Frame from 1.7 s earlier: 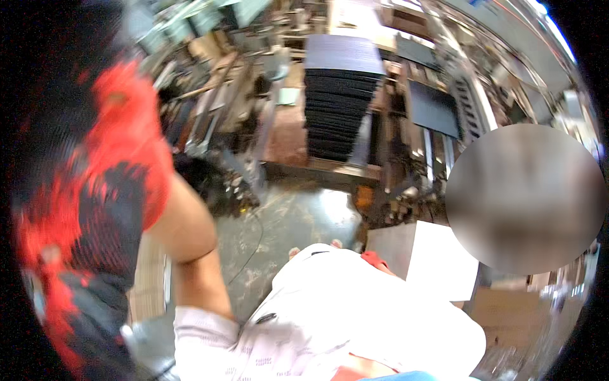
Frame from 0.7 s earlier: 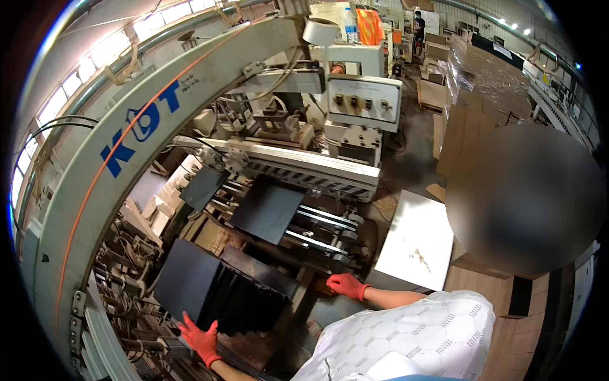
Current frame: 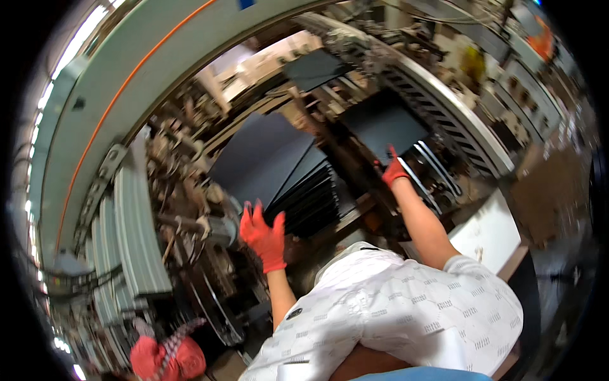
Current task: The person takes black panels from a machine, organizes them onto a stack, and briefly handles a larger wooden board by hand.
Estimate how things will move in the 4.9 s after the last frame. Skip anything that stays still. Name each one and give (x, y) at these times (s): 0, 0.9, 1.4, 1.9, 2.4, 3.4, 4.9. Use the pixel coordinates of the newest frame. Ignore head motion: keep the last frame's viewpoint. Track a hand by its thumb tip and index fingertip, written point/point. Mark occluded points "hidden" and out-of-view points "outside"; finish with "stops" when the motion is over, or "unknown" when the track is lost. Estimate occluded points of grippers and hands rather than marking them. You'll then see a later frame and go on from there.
black square panel: (384, 126) (387, 134) (428, 172) (471, 240) (477, 245) (530, 241) hidden
black square panel: (260, 160) (279, 182) (273, 162) (379, 166) (378, 133) (360, 109) (377, 135)
black square panel: hidden hidden hidden (287, 153) (287, 153) hidden (249, 194)
left hand: (280, 215)/(261, 205) (298, 253)/(281, 244) (276, 223)/(266, 208) (355, 209)/(354, 190) (371, 156)/(365, 155) (348, 127)/(346, 124) (254, 229)/(238, 231)
right hand: (391, 146)/(384, 149) (391, 157)/(386, 160) (428, 203)/(421, 212) (457, 288)/(461, 281) (471, 274)/(471, 279) (474, 238)/(472, 246) (377, 158)/(380, 163)

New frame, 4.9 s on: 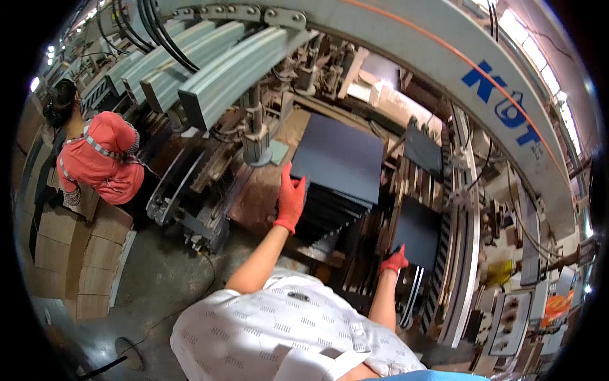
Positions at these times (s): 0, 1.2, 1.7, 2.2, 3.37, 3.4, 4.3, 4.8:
black square panel: (418, 233) (418, 262) (388, 330) (382, 368) (390, 363) (389, 364) (382, 362) (382, 362)
black square panel: (339, 158) (393, 202) (420, 227) (418, 218) (445, 243) (445, 243) (420, 221) (418, 223)
left hand: (304, 179)/(291, 164) (363, 202)/(362, 191) (408, 223)/(408, 217) (392, 218)/(399, 210) (375, 334)/(391, 329) (376, 335)/(391, 330) (410, 232)/(407, 223) (404, 214)/(409, 221)
right hand: (404, 244)/(400, 249) (402, 286)/(407, 284) (361, 363)/(369, 363) outside (348, 373)/outside (347, 375)/outside outside (374, 300)/(399, 296)

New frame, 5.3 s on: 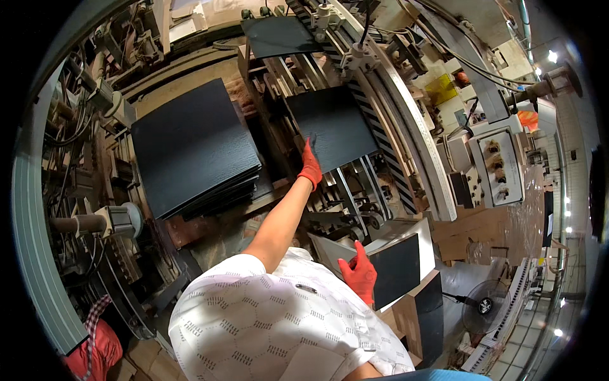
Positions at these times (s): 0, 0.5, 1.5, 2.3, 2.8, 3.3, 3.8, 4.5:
black square panel: (332, 128) (334, 127) (336, 136) (347, 138) (345, 141) (358, 136) (375, 201) (390, 267)
black square panel: (195, 146) (195, 146) (195, 146) (203, 165) (200, 157) (227, 211) (270, 180) (331, 119)
left hand: (309, 135)/(320, 137) (307, 134)/(317, 136) (188, 234)/(158, 239) (197, 232)/(188, 235) (192, 227)/(185, 230) (226, 264)/(207, 253) (236, 223)/(227, 206) (314, 131)/(310, 129)
right hand: (341, 262)/(357, 244) (340, 266)/(356, 250) (332, 188)/(338, 178) (341, 160)/(343, 159) (336, 166)/(342, 162) (345, 161)/(346, 160) (356, 248)/(362, 237) (364, 300)/(369, 295)

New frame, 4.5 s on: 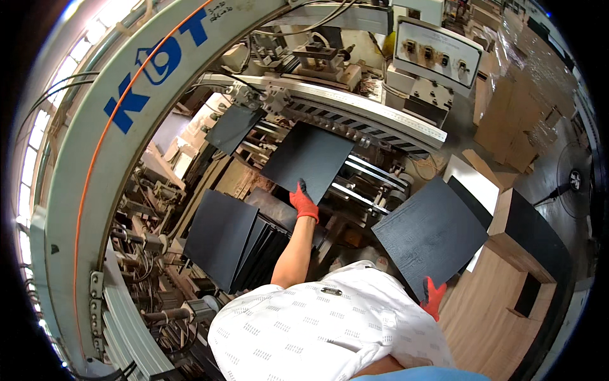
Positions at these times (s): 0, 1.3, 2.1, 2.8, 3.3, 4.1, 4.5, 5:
black square panel: (430, 237) (465, 217) (468, 211) (455, 229) stops
black square panel: (307, 161) (308, 143) (315, 148) (313, 173) (325, 166) (317, 161) (372, 208) (449, 234)
black square panel: (220, 237) (220, 237) (220, 237) (220, 237) (237, 256) (257, 266) (284, 211) (313, 161)
left hand: (299, 180)/(297, 180) (300, 196)/(297, 183) (318, 192)/(312, 184) (287, 286)/(266, 289) (252, 291)/(243, 297) (268, 300)/(259, 298) (280, 242)/(274, 237) (305, 181)/(301, 178)
right hand: (428, 281)/(434, 273) (470, 246)/(483, 244) (474, 239)/(485, 234) (348, 197)/(338, 201) (341, 176)/(346, 183) (327, 184)/(335, 178) (403, 235)/(409, 219) (454, 286)/(465, 271)

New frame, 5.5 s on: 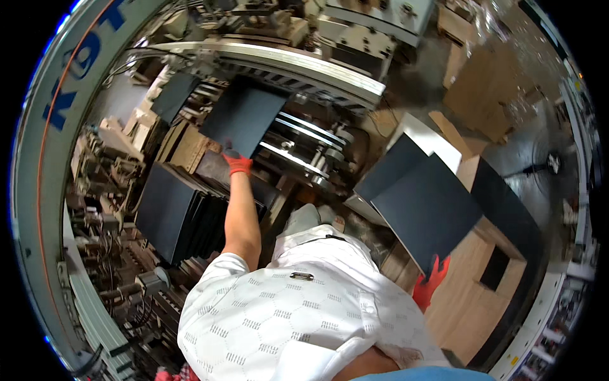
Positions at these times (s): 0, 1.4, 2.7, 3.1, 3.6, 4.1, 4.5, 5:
black square panel: (427, 211) (390, 205) (390, 205) (390, 205) (390, 205) (390, 205) hidden hidden
black square panel: (245, 115) (233, 137) (236, 161) (320, 193) (404, 208) (423, 200) (422, 183) (404, 185)
black square panel: (164, 211) (164, 211) (185, 224) (232, 145) (237, 122) (240, 108) (237, 113) (237, 120)
left hand: (227, 137)/(235, 132) (184, 268)/(177, 277) (190, 260)/(187, 253) (217, 175)/(221, 171) (232, 142)/(228, 139) (226, 133)/(233, 132) (222, 136)/(228, 135) (225, 142)/(229, 139)
right hand: (426, 273)/(438, 254) (265, 166)/(269, 161) (279, 176)/(280, 166) (372, 233)/(377, 213) (412, 282)/(421, 273) (424, 258)/(433, 248) (421, 225)/(436, 217) (413, 214)/(425, 203)

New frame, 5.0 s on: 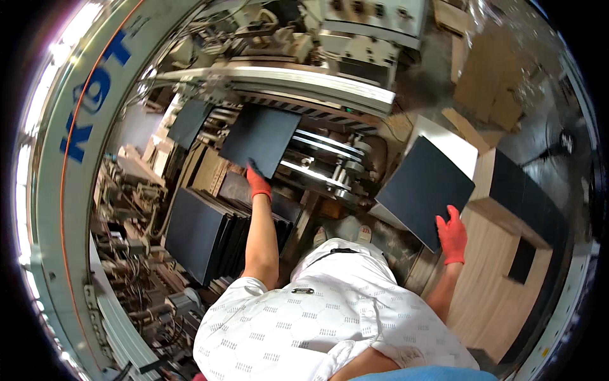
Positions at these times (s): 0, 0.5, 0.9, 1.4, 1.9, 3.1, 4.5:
black square panel: (425, 191) (391, 218) (391, 218) (391, 218) (391, 218) (391, 218) hidden
black square panel: (260, 139) (261, 153) (261, 153) (267, 154) (263, 168) (427, 215) (446, 179)
black square panel: (193, 234) (193, 234) (203, 253) (208, 249) (229, 249) (271, 136) (257, 126)
left hand: (249, 161)/(253, 158) (239, 260)/(223, 263) (219, 282)/(208, 294) (228, 280)/(229, 284) (225, 277)/(218, 273) (246, 155)/(246, 151) (265, 136)/(264, 133)
right hand: (437, 218)/(447, 206) (287, 181)/(289, 176) (280, 182)/(287, 170) (284, 176)/(290, 169) (289, 188)/(291, 176) (423, 285)/(436, 276) (447, 222)/(459, 220)

